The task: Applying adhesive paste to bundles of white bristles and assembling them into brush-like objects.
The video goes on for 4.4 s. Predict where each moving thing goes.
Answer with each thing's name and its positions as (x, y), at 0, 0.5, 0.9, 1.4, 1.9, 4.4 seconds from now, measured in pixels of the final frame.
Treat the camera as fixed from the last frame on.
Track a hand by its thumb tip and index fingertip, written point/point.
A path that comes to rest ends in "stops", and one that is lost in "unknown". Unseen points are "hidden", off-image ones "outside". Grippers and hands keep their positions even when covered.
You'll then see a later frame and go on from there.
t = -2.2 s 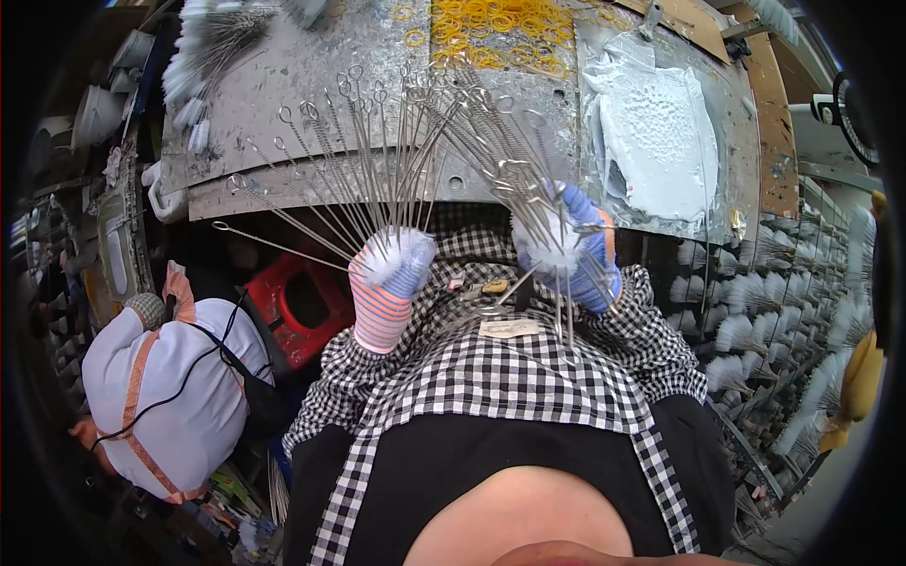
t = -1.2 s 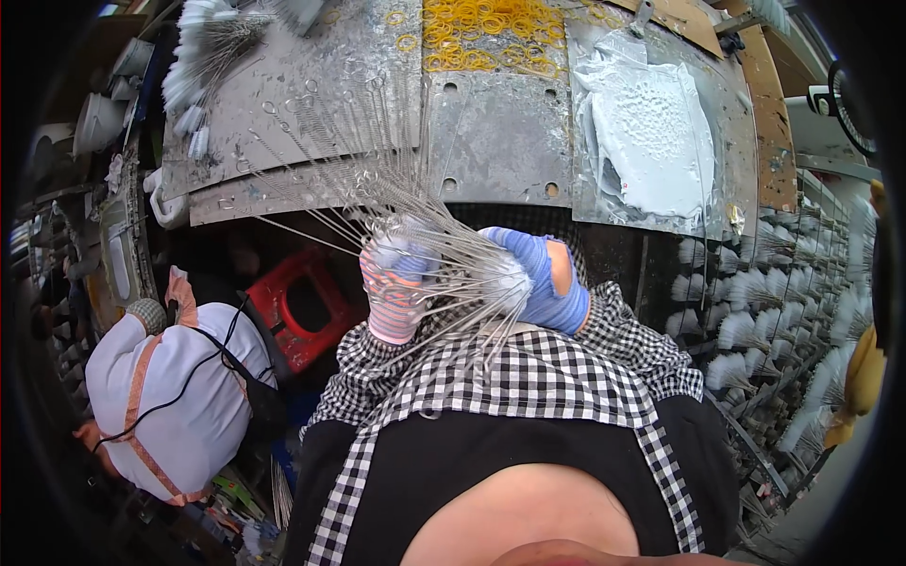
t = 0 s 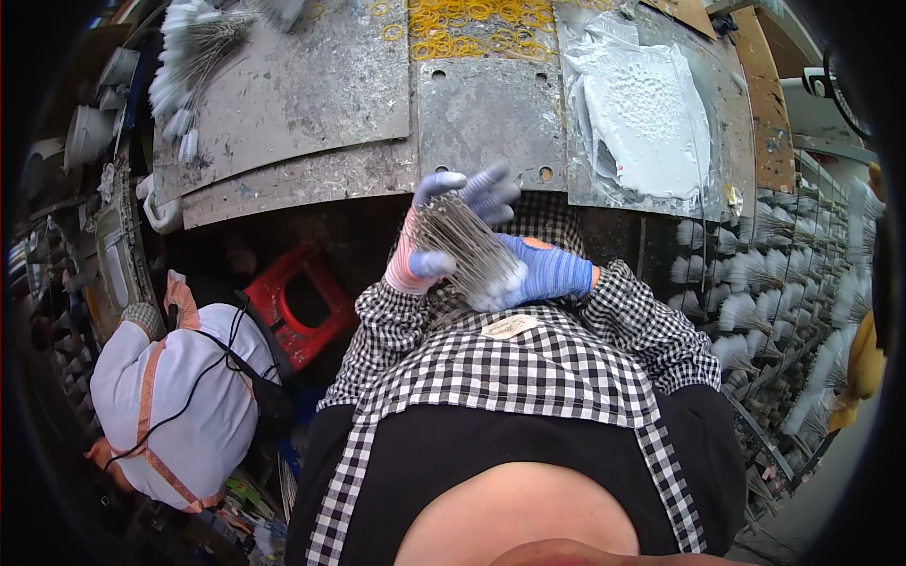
bundle of white-bristled wire brushes: (470, 255) (514, 87) (490, 76) hidden hidden (509, 143)
left hand: (455, 256)/(466, 169) (574, 98)/(553, 84) (549, 66)/(540, 53) (458, 98)/(491, 82) (462, 99)/(470, 64) (564, 136)/(534, 79)
right hand: (487, 304)/(476, 251) (473, 154)/(493, 75) (473, 150)/(503, 61) (381, 173)/(338, 78) (342, 139)/(306, 91) (497, 99)/(473, 83)

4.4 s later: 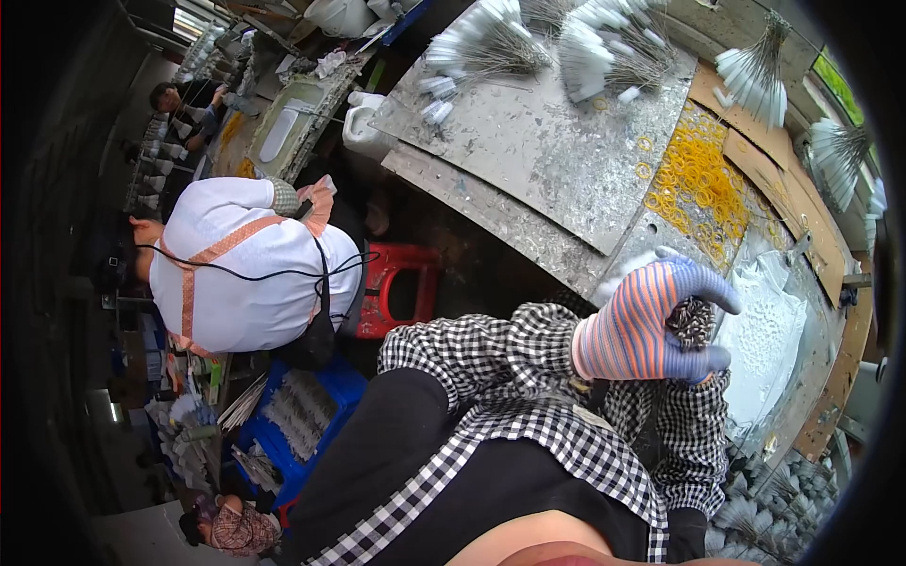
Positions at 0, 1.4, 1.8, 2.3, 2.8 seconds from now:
bundle of white-bristled wire brushes: (682, 320) (663, 263) (659, 245) hidden hidden
left hand: (719, 339)/(726, 296) (726, 278)/(745, 268) (709, 260)/(707, 244) (711, 296)/(707, 271) (750, 311)/(729, 286)
right hand: (689, 284)/(681, 260) (652, 253)/(671, 229) (669, 278)/(686, 261) (666, 284)/(688, 262) (669, 279)/(682, 256)

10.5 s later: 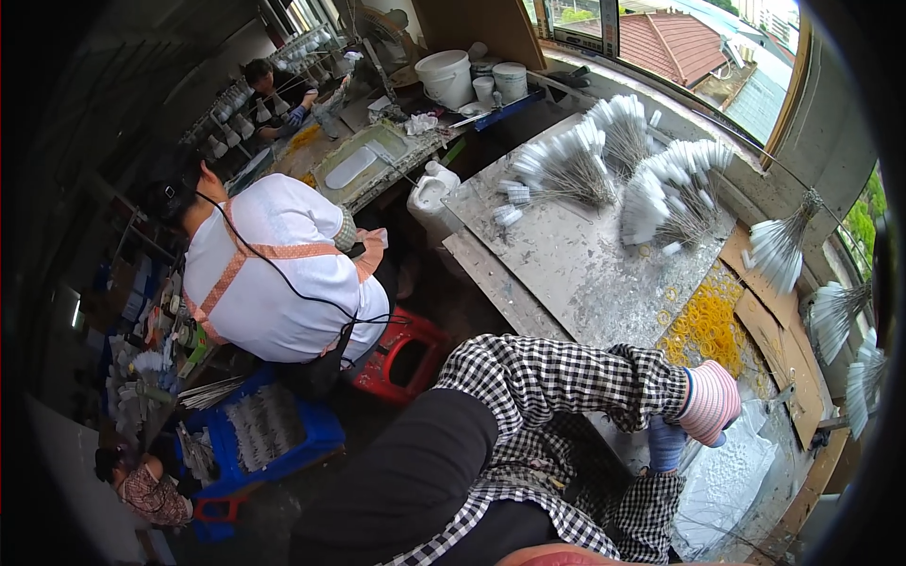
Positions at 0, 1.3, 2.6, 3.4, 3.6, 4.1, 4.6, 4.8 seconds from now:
bundle of white-bristled wire brushes: hidden (729, 419) (674, 412) hidden hidden hidden (665, 416) (669, 416)
left hand: (708, 436)/(704, 421) (724, 449)/(724, 430) (705, 426)/(718, 414) (709, 448)/(721, 443) (702, 441)/(702, 434) (705, 457)/(727, 438) (591, 344)/(595, 315) (594, 345)/(599, 317)
right hand: (657, 407)/(672, 388) (655, 418)/(672, 398) (642, 404)/(674, 390) (626, 394)/(652, 371) (642, 400)/(667, 379) (650, 396)/(672, 378) (652, 402)/(667, 394) (653, 403)/(668, 393)

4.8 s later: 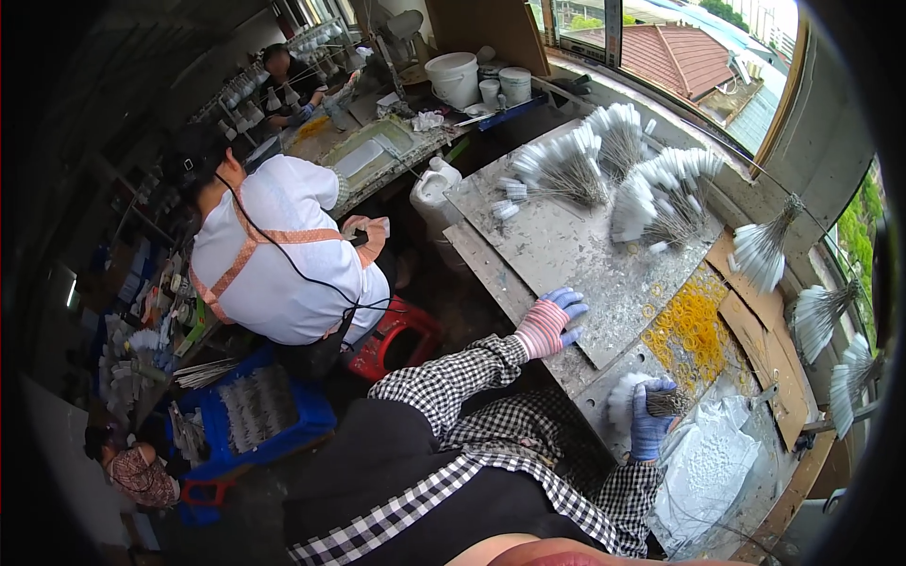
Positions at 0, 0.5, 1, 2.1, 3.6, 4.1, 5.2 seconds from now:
left hand: (579, 333)/(585, 307) (573, 323)/(577, 302) (575, 320)/(579, 300) (574, 328)/(579, 306) (625, 381)/(645, 341) (677, 427)/(677, 417) (684, 421)/(698, 426)
right hand: (636, 390)/(650, 381) (629, 383)/(641, 375) (635, 377)/(650, 366) (633, 388)/(643, 384) (634, 398)/(641, 394) (622, 395)/(631, 382) (630, 401)/(657, 379)

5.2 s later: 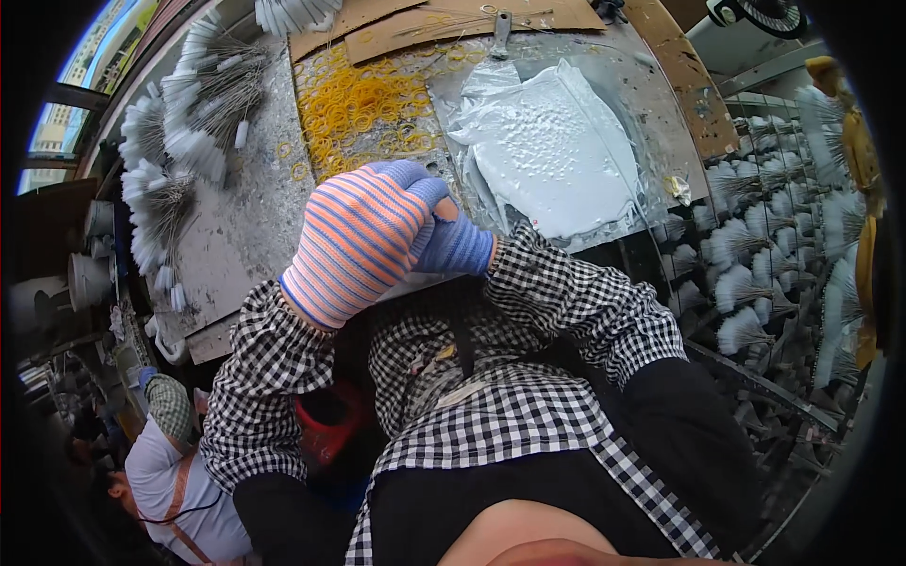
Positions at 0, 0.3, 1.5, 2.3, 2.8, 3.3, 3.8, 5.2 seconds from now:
bundle of white-bristled wire brushes: hidden hidden hidden hidden hidden (596, 116) (366, 195) (231, 260)
left hand: (427, 210)/(449, 185) (589, 115)/(615, 100) (578, 101)/(575, 101) (577, 105)/(575, 105) (571, 109)/(586, 102) (616, 123)/(622, 36) (400, 205)/(384, 180) (238, 213)/(245, 210)
right hand: (382, 256)/(371, 206) (519, 153)/(532, 102) (507, 135)/(523, 89) (502, 132)/(528, 85) (502, 135)/(524, 90) (559, 115)/(548, 88) (399, 205)/(386, 150) (250, 196)/(220, 172)

